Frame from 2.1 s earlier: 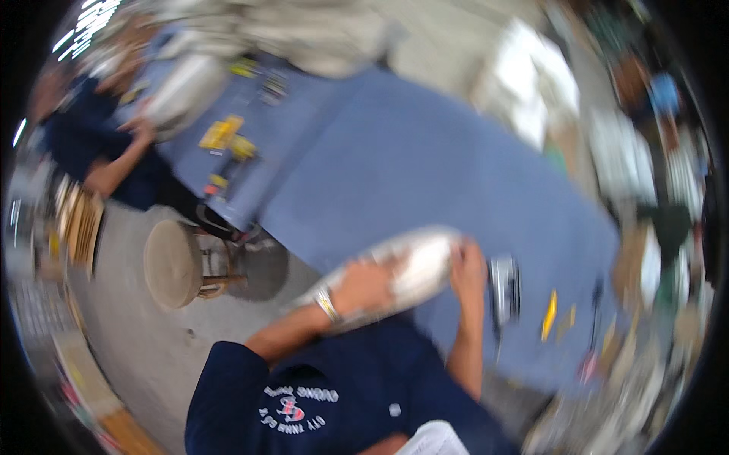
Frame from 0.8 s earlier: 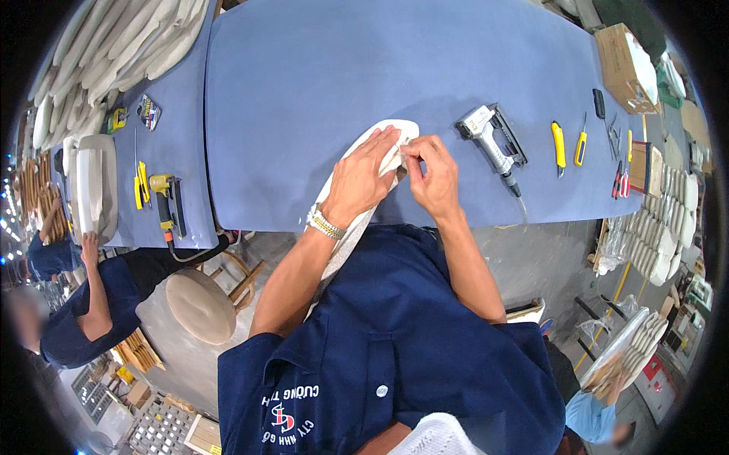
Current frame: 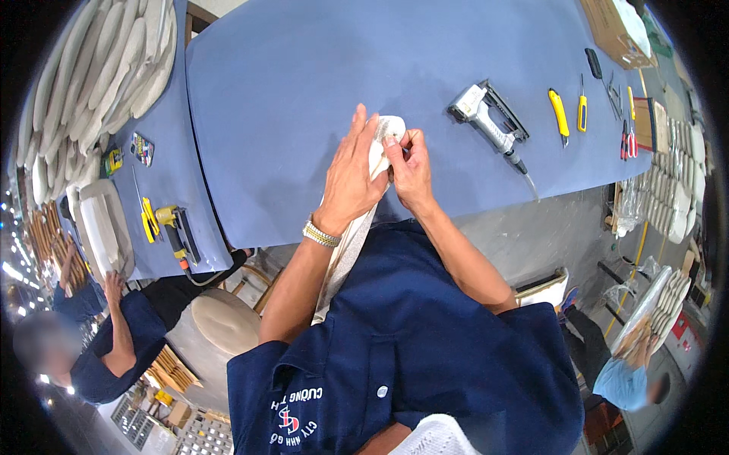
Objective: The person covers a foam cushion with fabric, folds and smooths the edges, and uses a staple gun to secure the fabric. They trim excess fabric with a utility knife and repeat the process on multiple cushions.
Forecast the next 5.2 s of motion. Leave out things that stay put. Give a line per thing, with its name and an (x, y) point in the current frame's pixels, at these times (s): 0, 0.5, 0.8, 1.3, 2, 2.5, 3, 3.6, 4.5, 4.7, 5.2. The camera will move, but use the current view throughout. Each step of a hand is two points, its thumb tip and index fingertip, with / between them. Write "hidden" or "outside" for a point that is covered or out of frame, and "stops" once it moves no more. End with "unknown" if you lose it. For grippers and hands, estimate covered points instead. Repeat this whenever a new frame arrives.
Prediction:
cream fabric-covered foam cushion: (359, 210) (356, 196) (360, 199) (360, 206) (358, 198) (355, 197) (355, 190) (357, 198) (359, 197) (361, 194) (369, 204)
silver pneumatic staple gun: (487, 116) (487, 116) (487, 115) (443, 175) (432, 194) (436, 201) (425, 190) (431, 179) (468, 180) (477, 151) (476, 161)
left hand: (381, 163)/(374, 116) (382, 168)/(382, 128) (382, 167)/(382, 130) (377, 174)/(383, 134) (374, 181)/(384, 140) (374, 184)/(384, 143) (374, 180)/(382, 137) (372, 172)/(384, 124) (380, 175)/(381, 134) (380, 166)/(381, 129) (374, 177)/(374, 166)
right hand: (386, 138)/(397, 145) (450, 127)/(472, 107) (478, 131)/(489, 102) (431, 194)/(430, 150) (419, 208)/(419, 165) (422, 211)/(419, 168) (417, 207)/(411, 154) (419, 194)/(419, 150) (454, 196)/(459, 158) (471, 162)/(481, 135) (541, 128)/(560, 121)

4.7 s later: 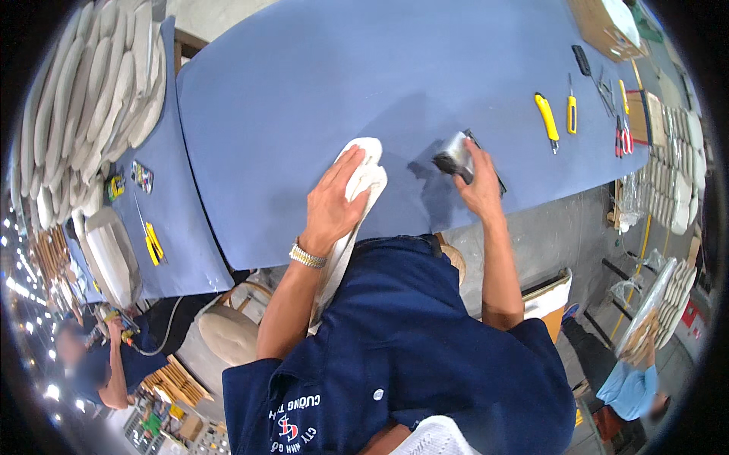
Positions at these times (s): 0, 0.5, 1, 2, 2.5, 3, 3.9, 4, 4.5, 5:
cream fabric-covered foam cushion: (346, 218) (354, 228) (363, 261) (338, 264) (356, 253) (362, 251) (335, 253) (330, 255) (320, 254) (318, 259)
yellow utility knife: (547, 119) (542, 111) (450, 150) (346, 252) (384, 232) (395, 226) (356, 231) (348, 233) (333, 236) (327, 238)
left hand: (364, 188)/(361, 153) (358, 202)/(356, 191) (390, 173)/(380, 130) (351, 229)/(341, 195) (360, 225)/(353, 190) (364, 224)/(357, 189) (349, 233)/(341, 198) (346, 233)/(338, 197) (342, 235)/(334, 197) (342, 229)/(335, 193)
right hand: (458, 173)/(466, 145) (532, 127)/(551, 118) (474, 147)/(461, 126) (374, 195)/(381, 195) (379, 186)/(386, 189) (382, 187)/(388, 187) (373, 185)/(379, 188) (370, 185)/(377, 190) stops

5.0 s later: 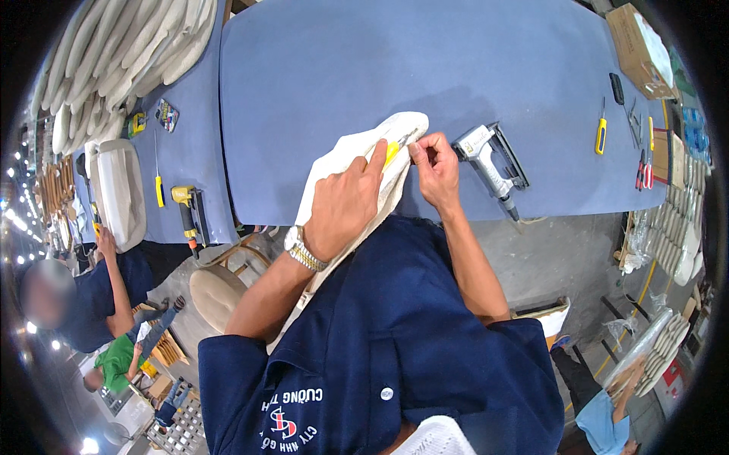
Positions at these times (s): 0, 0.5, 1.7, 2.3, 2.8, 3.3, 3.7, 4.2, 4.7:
cream fabric-covered foam cushion: (351, 199) (346, 217) (309, 243) (354, 207) (355, 203) (350, 206) (347, 210) (348, 206) (347, 203)
yellow utility knife: (390, 154) (383, 167) (345, 211) (379, 178) (385, 177) (389, 170) (386, 173) (384, 187) (381, 180)
left hand: (379, 179)/(381, 141) (373, 187)/(376, 151) (344, 237)/(335, 201) (371, 198)/(370, 161) (377, 197)/(376, 163) (378, 188)/(381, 156) (373, 196)/(377, 163) (374, 211)/(375, 172) (373, 202)/(373, 164)
right hand: (411, 145)/(415, 151) (412, 152)/(415, 158) (396, 184)/(399, 183) (413, 167)/(416, 165) (414, 167)/(417, 165) (412, 164)/(415, 162) (411, 167)/(414, 166) (418, 170)/(421, 169) (408, 172)/(410, 169)

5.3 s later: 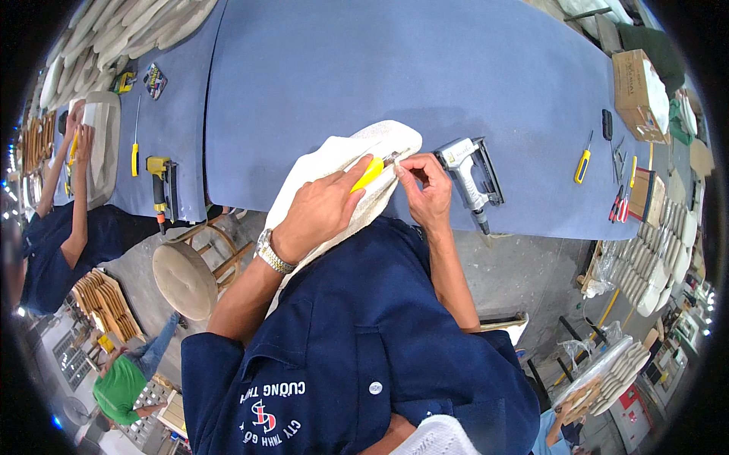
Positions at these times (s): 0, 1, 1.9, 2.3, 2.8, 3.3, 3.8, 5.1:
cream fabric-covered foam cushion: (334, 193) (333, 195) (336, 194) (337, 197) (340, 203) (356, 209) (355, 213) (444, 225)
yellow utility knife: (370, 173) (368, 172) (373, 171) (382, 164) (379, 182) (374, 200) (356, 197) (465, 136)
small cream fabric scrap: hidden hidden hidden hidden hidden (424, 193) (475, 214) (547, 251)
left hand: (361, 194)/(366, 155) (362, 189)/(369, 154) (364, 187)/(373, 151) (364, 186)/(378, 150) (366, 200)/(377, 165) (374, 213)/(375, 172) (359, 209)/(349, 171) (468, 158)/(462, 118)
right hand: (397, 168)/(401, 165) (398, 167)/(402, 162) (401, 168)/(405, 162) (401, 166)/(405, 164) (407, 178)/(410, 176) (420, 194)/(422, 192) (472, 214)/(471, 210) (544, 252)/(540, 258)

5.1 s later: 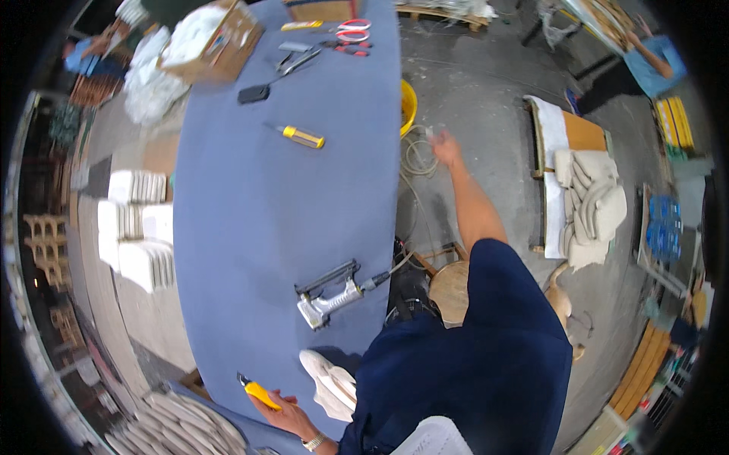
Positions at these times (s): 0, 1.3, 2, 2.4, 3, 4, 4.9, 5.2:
cream fabric-covered foam cushion: (333, 384) (334, 434) (331, 429) (331, 426) (334, 428) (332, 425) (340, 425) (342, 422)
yellow utility knife: (260, 394) (311, 422) (315, 416) (315, 411) (316, 411) (314, 410) (326, 411) (328, 411)
left hand: (272, 392)/(251, 391) (318, 427)/(301, 418) (323, 422)/(305, 412) (325, 419)/(306, 410) (325, 421)/(307, 410) (324, 418)/(305, 409) (336, 420)/(317, 409) (338, 419)/(319, 409)
right hand: (432, 141)/(443, 138) (323, 395)/(331, 389) (319, 397)/(326, 391) (319, 395)/(326, 389) (321, 394)/(327, 390) (316, 396)/(323, 391) (327, 393)/(335, 389) (332, 389)/(339, 386)

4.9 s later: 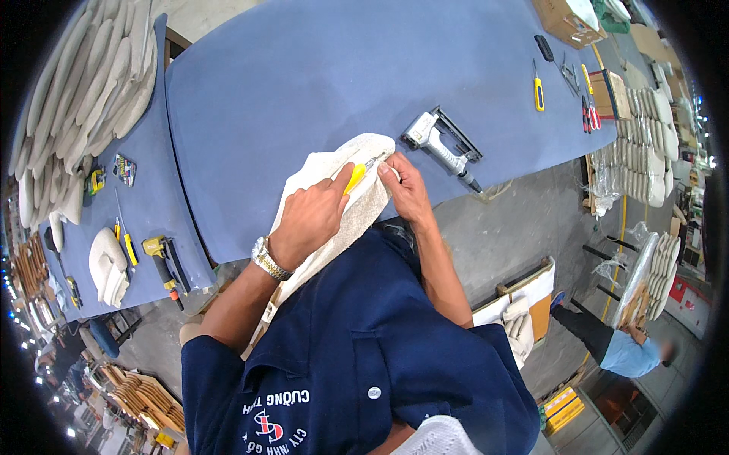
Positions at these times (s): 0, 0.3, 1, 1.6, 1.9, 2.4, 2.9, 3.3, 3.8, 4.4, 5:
cream fabric-covered foam cushion: (328, 210) (329, 211) (312, 208) (277, 263) (306, 249) (316, 259) (381, 162) (365, 159) (355, 178) (317, 213) (319, 204)
yellow utility knife: (357, 176) (355, 179) (450, 177) hidden hidden hidden hidden hidden hidden (422, 211) (422, 211)
left hand: (345, 198)/(346, 162) (346, 202)/(346, 166) (415, 203)/(426, 171) (355, 193)/(343, 154) (305, 229)/(276, 202) (277, 291)/(279, 275) (336, 209)/(336, 195) (336, 209)/(340, 194) (373, 219)/(334, 207) (346, 224)/(313, 221) (347, 224)/(317, 220)
right hand: (380, 167)/(381, 174) (383, 170)/(382, 178) (430, 181)/(410, 164) (481, 141)/(486, 135) (397, 112)/(390, 114) (397, 121)/(381, 133) (416, 73)/(420, 47) (394, 80)/(400, 45) (374, 156)/(366, 139) (345, 225)/(336, 223) (338, 217)/(339, 211)

